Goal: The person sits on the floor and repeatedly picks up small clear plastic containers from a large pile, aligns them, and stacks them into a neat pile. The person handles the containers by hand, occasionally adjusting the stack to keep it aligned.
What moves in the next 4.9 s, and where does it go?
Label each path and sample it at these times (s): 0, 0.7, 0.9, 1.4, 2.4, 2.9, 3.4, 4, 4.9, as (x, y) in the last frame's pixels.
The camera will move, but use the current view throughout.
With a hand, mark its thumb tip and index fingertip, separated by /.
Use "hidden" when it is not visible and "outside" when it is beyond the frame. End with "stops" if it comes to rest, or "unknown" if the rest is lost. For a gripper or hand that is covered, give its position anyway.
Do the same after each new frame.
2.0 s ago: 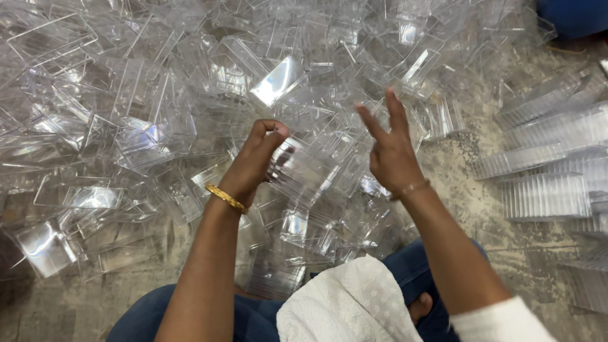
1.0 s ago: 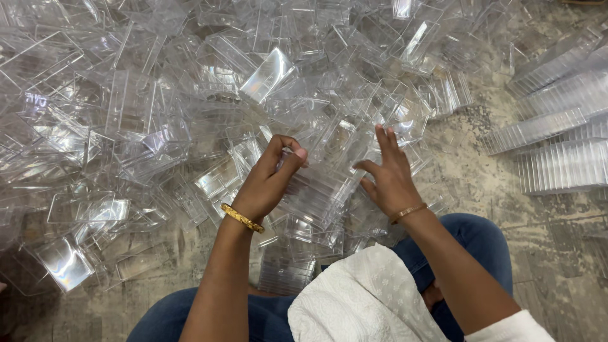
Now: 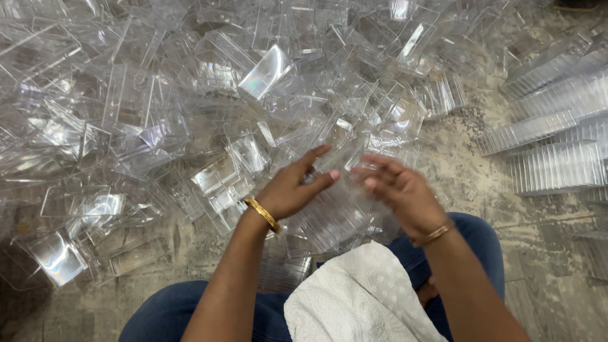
tall stack of clear plastic containers: (330, 209) (296, 166) (294, 166) (290, 162) (274, 149) (296, 193) (316, 195) (298, 172) (294, 164)
clear plastic container: hidden hidden hidden hidden (298, 212) (362, 148) (336, 171) hidden hidden
left hand: (337, 174)/(329, 148) (274, 128)/(269, 121) (277, 129)/(269, 121) (271, 125)/(265, 118) (252, 110)/(251, 113) (295, 145)/(292, 134) (321, 151)/(322, 147) (280, 128)/(279, 133) (266, 119)/(278, 119)
right hand: (372, 180)/(368, 157) (315, 218)/(315, 189) (318, 223)/(321, 193) (307, 262)/(306, 235) (304, 225)/(300, 209) (393, 155)/(396, 143) (369, 191)/(360, 181) (349, 170)/(357, 155) (381, 125)/(379, 132)

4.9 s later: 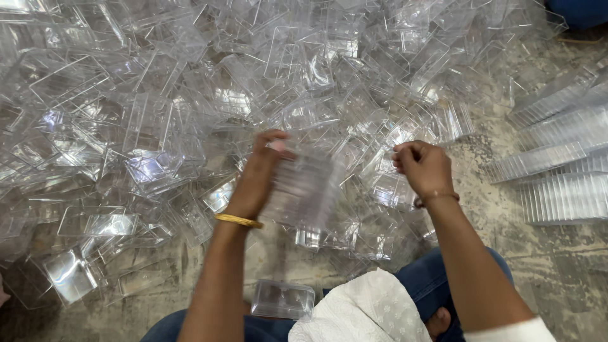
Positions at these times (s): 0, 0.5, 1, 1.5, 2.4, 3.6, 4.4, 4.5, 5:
tall stack of clear plastic containers: (302, 188) (302, 202) (314, 205) (303, 206) (296, 191) (304, 159) (313, 185) (339, 206) (342, 218)
clear plastic container: (399, 147) (399, 149) (334, 169) hidden hidden hidden hidden hidden hidden
left hand: (276, 144)/(288, 143) (292, 150)/(289, 151) (310, 158)/(314, 150) (292, 156)/(300, 151) (268, 134)/(284, 135) (250, 144)/(261, 129) (298, 173)/(291, 131) (329, 193)/(328, 144) (338, 195)/(341, 152)
right hand: (389, 150)/(386, 157) (406, 147)/(417, 131) (364, 158)/(353, 155) (382, 155)/(379, 142) (373, 138)/(386, 113) (332, 190)/(345, 141) (431, 147)/(474, 110) (426, 147)/(462, 117) (403, 195)/(389, 219)

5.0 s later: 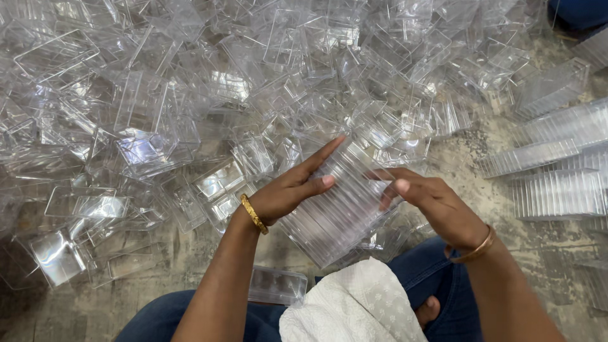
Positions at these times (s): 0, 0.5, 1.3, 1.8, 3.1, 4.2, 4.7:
tall stack of clear plastic containers: (337, 204) (276, 136) (277, 137) (327, 198) (324, 168) (316, 176) (453, 164)
left hand: (335, 180)/(338, 139) (253, 116)/(231, 88) (249, 119)/(232, 89) (325, 170)/(327, 136) (297, 146)/(297, 108) (270, 131)/(309, 110) (297, 143)/(299, 135)
right hand: (399, 182)/(383, 206) (350, 219)/(349, 193) (320, 249)/(325, 206) (392, 168)/(398, 147) (329, 201)/(381, 122) (347, 198)/(367, 104) (490, 187)/(478, 149)

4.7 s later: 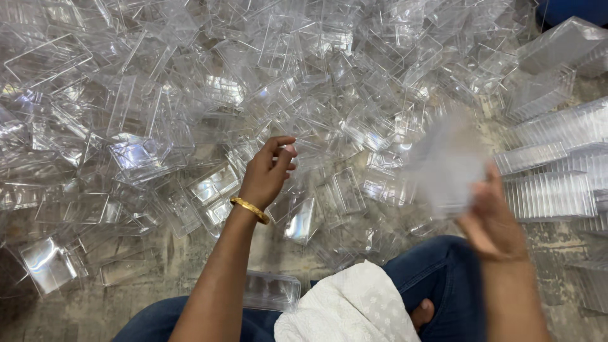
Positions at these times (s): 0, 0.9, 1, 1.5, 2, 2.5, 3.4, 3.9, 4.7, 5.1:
tall stack of clear plastic containers: (447, 166) (525, 183) (529, 177) (534, 171) (538, 171) (537, 170) (537, 183) (373, 211) (335, 197) (337, 195)
left hand: (292, 146)/(295, 139) (301, 204)/(295, 183) (301, 204)/(294, 184) (298, 204)/(293, 184) (298, 204)/(294, 184) (298, 204)/(295, 184) (303, 199)/(297, 184) (319, 163)/(337, 163) (333, 181)/(331, 155) (331, 178)/(326, 156)
right hand: (482, 189)/(470, 152) (501, 193)/(487, 194) (502, 184)/(491, 187) (495, 184)/(495, 178) (496, 181)/(494, 180) (486, 186)/(505, 192) (499, 189)/(545, 190) (412, 231)/(400, 206) (387, 202)/(393, 163) (393, 199)/(400, 157)

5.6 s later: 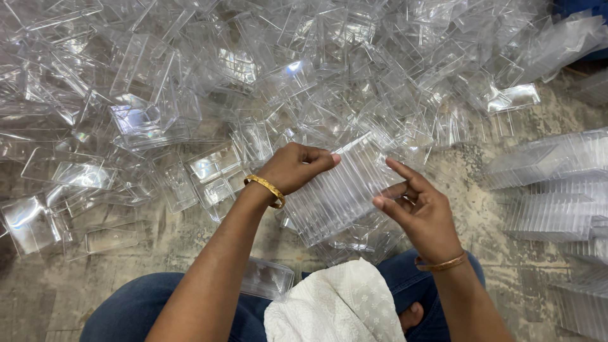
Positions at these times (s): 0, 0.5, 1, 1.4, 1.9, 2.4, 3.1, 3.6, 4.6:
tall stack of clear plastic containers: (339, 190) (348, 185) (336, 189) (477, 150) (514, 182) stops
small stack of clear plastic containers: hidden hidden hidden hidden (293, 147) (306, 138) (337, 184) (340, 185) (346, 230)
clear plastic container: hidden hidden hidden (351, 186) (351, 186) (340, 195) (366, 173) hidden hidden
left hand: (338, 161)/(328, 162) (335, 158)/(321, 174) (319, 145)/(318, 157) (284, 114)/(296, 130) (283, 105)/(286, 118) (285, 115)/(294, 115) (341, 166)/(343, 154) (335, 162)/(321, 153) (361, 198)/(361, 179)
right hand: (378, 202)/(388, 163) (399, 189)/(415, 153) (347, 224)/(337, 191) (463, 171)/(513, 150) (490, 185)/(534, 202) (343, 223)/(340, 214) (376, 191)/(395, 151) (366, 192)/(376, 173) (359, 212)/(354, 206)

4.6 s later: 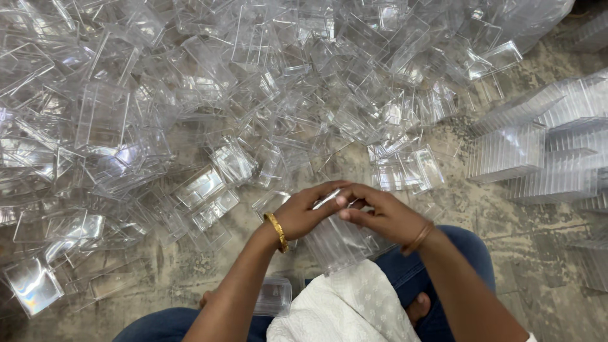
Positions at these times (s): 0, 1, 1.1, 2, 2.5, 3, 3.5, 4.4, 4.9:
short stack of clear plastic containers: (270, 295) (270, 295) (270, 295) (270, 295) (269, 289) (278, 279) (289, 275) stops
small stack of clear plastic containers: (337, 233) (321, 233) (315, 231) (285, 200) (278, 184) (278, 187) (284, 190) (302, 206) (307, 201)
clear plastic container: hidden hidden hidden hidden hidden hidden (348, 165) (361, 158) (322, 169)
left hand: (344, 200)/(345, 178) (330, 199)/(325, 190) (325, 194)/(319, 189) (284, 154)/(279, 154) (265, 143)/(259, 145) (268, 143)/(262, 146) (276, 148)/(266, 145) (303, 161)/(297, 168) (298, 155)/(297, 155)
right hand: (347, 213)/(343, 206) (346, 209)/(333, 201) (358, 213)/(342, 192) (355, 212)/(354, 189) (262, 326)/(248, 303) (308, 260)/(305, 257) (319, 257)/(315, 252) (381, 157)/(380, 150) (346, 183)/(336, 177)

